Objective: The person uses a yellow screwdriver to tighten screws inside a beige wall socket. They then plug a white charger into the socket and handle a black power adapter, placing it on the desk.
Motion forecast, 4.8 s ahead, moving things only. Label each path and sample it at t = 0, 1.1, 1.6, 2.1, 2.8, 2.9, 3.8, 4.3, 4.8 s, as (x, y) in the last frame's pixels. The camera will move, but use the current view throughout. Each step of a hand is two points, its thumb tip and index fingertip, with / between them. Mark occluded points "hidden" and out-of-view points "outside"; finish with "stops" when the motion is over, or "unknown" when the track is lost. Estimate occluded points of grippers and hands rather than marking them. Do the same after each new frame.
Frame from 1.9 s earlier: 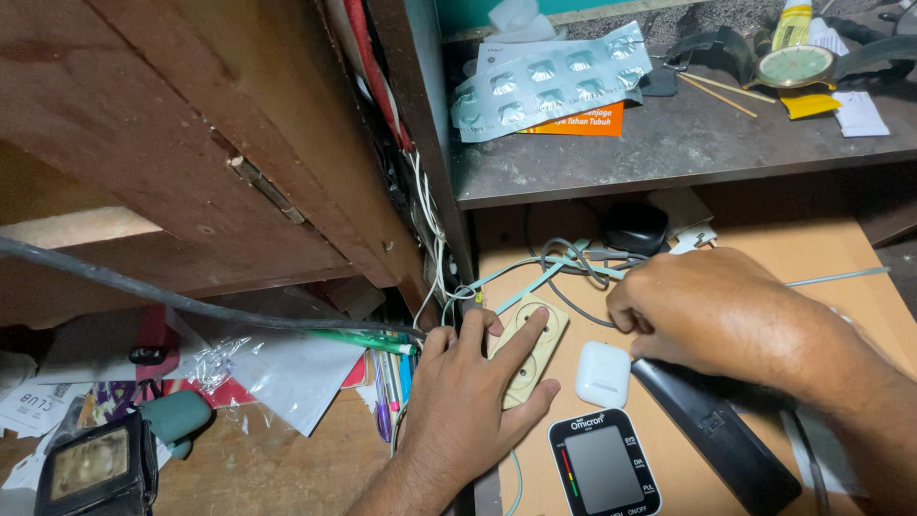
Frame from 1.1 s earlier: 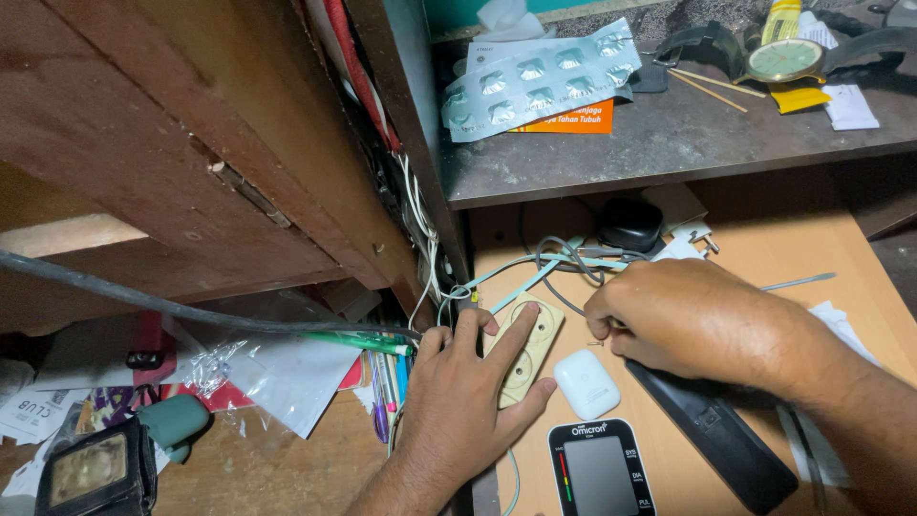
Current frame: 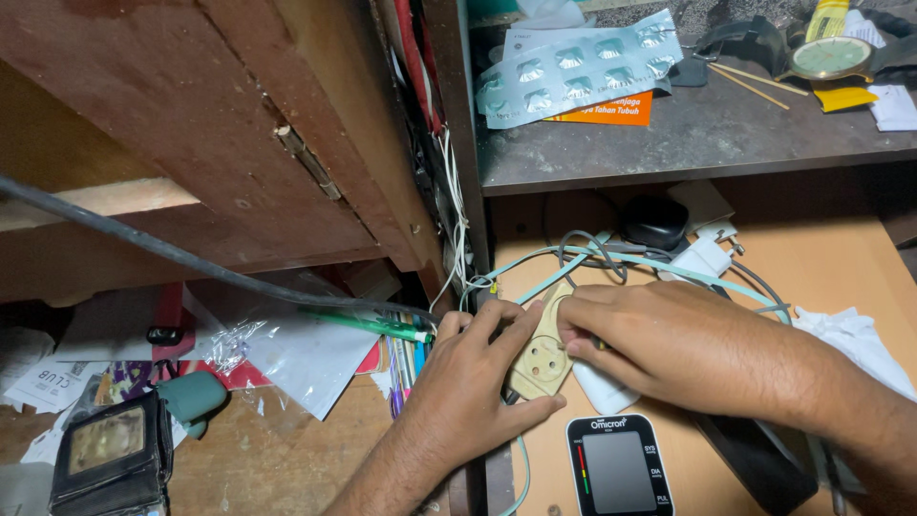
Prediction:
yellow screwdriver: (600, 344) hidden hidden hidden hidden (569, 334) (583, 303) (575, 311) (571, 318)
left hand: (554, 411)/(537, 307) (554, 413)/(536, 310) (552, 410)/(536, 309) (550, 406)/(530, 316) (554, 407)/(533, 310) (556, 410)/(527, 304) (531, 383)/(533, 369) (528, 383)/(533, 366) (525, 380)/(528, 360)
right hand: (573, 353)/(586, 340) (551, 389)/(551, 362) (548, 394)/(553, 365) (548, 394)/(542, 362) (571, 373)/(537, 333) (585, 362)/(531, 312) (575, 327)/(580, 258) (565, 339)/(572, 270) (559, 349)/(566, 283)

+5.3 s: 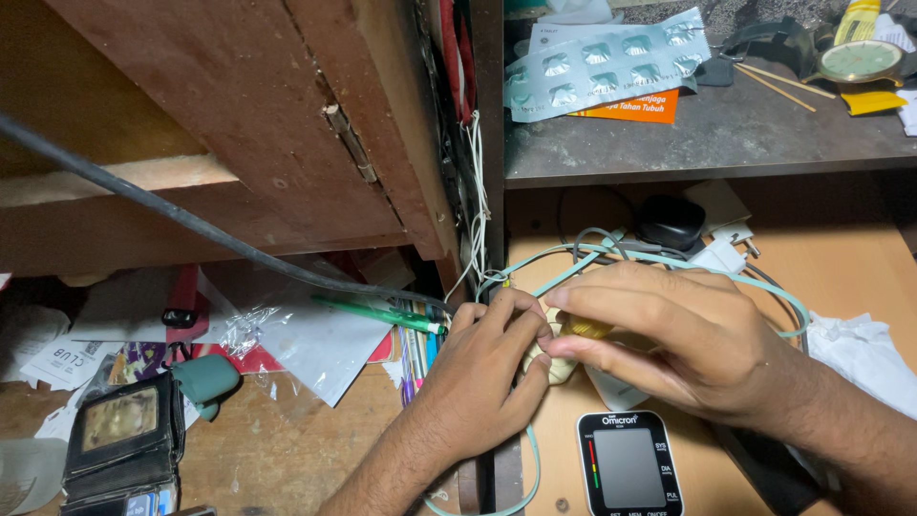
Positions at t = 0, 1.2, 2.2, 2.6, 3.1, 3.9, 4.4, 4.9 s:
yellow screwdriver: (585, 327) (573, 321) (580, 303) (576, 309) (578, 321) (579, 303) (582, 297) (588, 299)
right hand: (563, 365)/(560, 292) (602, 337)/(580, 294) (576, 326)/(583, 269) (580, 330)/(579, 275) (596, 331)/(591, 288) (611, 311)/(591, 272) (615, 301)/(590, 260) (621, 302)/(604, 258)

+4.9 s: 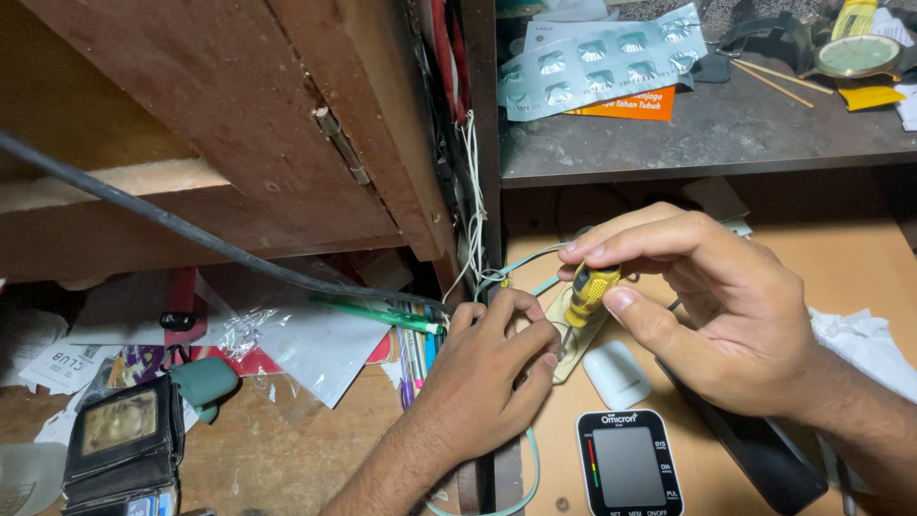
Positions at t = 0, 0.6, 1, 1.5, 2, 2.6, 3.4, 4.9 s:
yellow screwdriver: (586, 297) (587, 296) (586, 299) (579, 302) (578, 312) (568, 321) (562, 324) (575, 314)
left hand: (550, 361)/(554, 349) (542, 364)/(546, 348) (542, 368)/(544, 346) (541, 364)/(544, 345) (543, 365)/(543, 343) (541, 362)/(538, 345) (543, 362)/(544, 326) (554, 377)/(549, 339)
right hand: (619, 300)/(602, 256) (620, 298)/(608, 254) (618, 304)/(607, 264) (609, 308)/(598, 267) (576, 345)/(568, 278) (572, 328)/(562, 282) (578, 361)/(553, 291) (565, 351)/(570, 277)

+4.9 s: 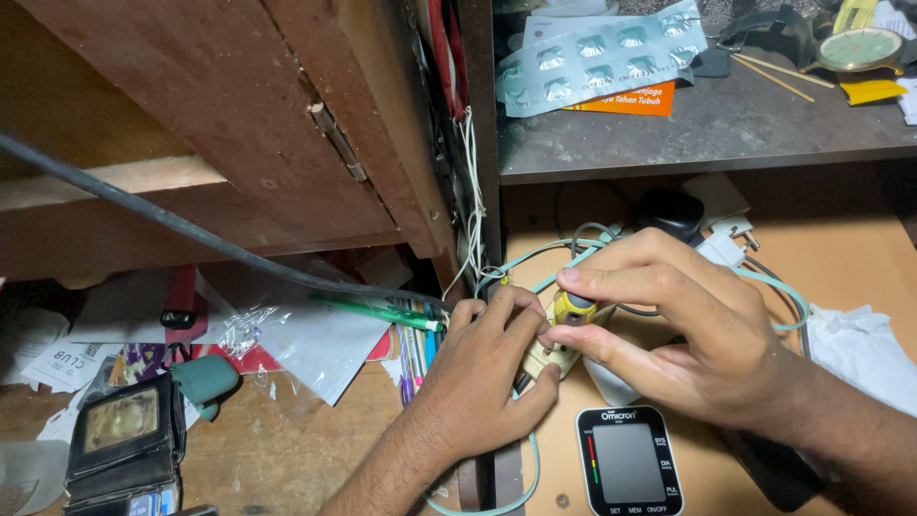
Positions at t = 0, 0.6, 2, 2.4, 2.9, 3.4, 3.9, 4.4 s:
yellow screwdriver: (572, 310) (567, 314) (568, 300) (573, 296) (579, 293) (584, 288) (582, 290) (577, 313)
left hand: (552, 374)/(547, 335) (568, 384)/(546, 328) (538, 365)/(544, 341) (543, 360)/(551, 339) (544, 361)/(545, 341) (545, 365)/(540, 344) (544, 363)/(542, 345) (538, 359)/(546, 335)
right hand: (562, 348)/(567, 273) (577, 334)/(552, 282) (594, 317)/(570, 270) (609, 305)/(584, 268) (613, 303)/(596, 264) (584, 306)/(591, 242) (573, 311)/(586, 247) (566, 346)/(559, 283)

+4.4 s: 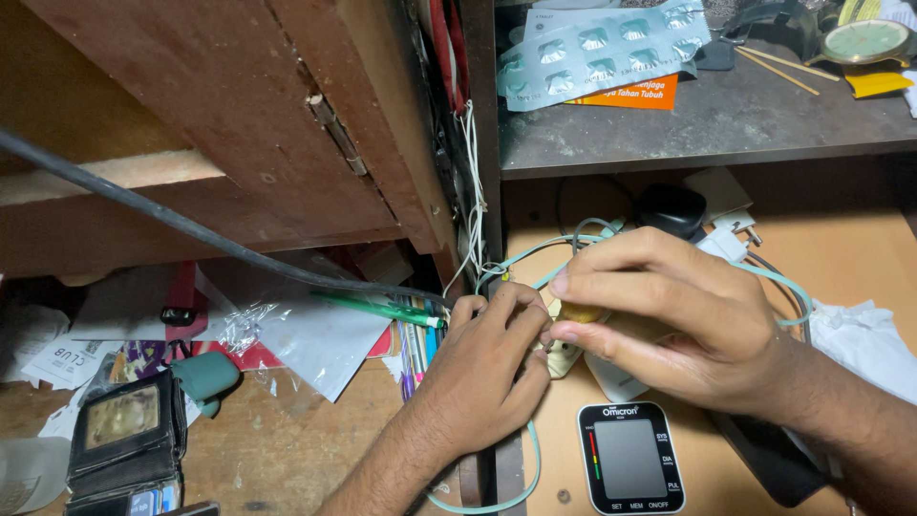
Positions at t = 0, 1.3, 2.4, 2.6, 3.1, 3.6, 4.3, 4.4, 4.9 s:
left hand: (539, 358)/(547, 334) (541, 360)/(541, 336) (541, 360)/(557, 324) (543, 359)/(554, 314) (541, 359)/(547, 323) (543, 358)/(543, 337) (560, 380)/(551, 315) (558, 383)/(551, 327) (559, 380)/(551, 313)
right hand: (568, 345)/(561, 281) (563, 336)/(557, 252) (561, 348)/(556, 279) (552, 346)/(538, 279) (560, 338)/(551, 275) (573, 339)/(559, 288) (587, 334)/(563, 283) (577, 326)/(566, 271) (586, 331)/(563, 278)

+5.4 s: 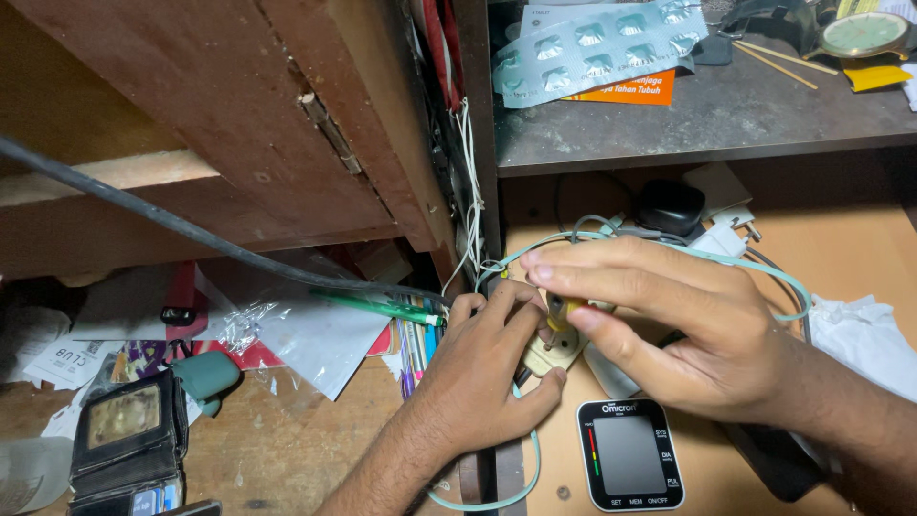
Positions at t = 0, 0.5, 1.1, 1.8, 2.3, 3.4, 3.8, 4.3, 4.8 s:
right hand: (585, 323)/(557, 278) (586, 328)/(557, 290) (585, 323)/(555, 286) (557, 335)/(547, 282) (553, 357)/(542, 309) (557, 352)/(539, 304) (558, 348)/(551, 303) (561, 345)/(549, 300) (586, 361)/(567, 330)

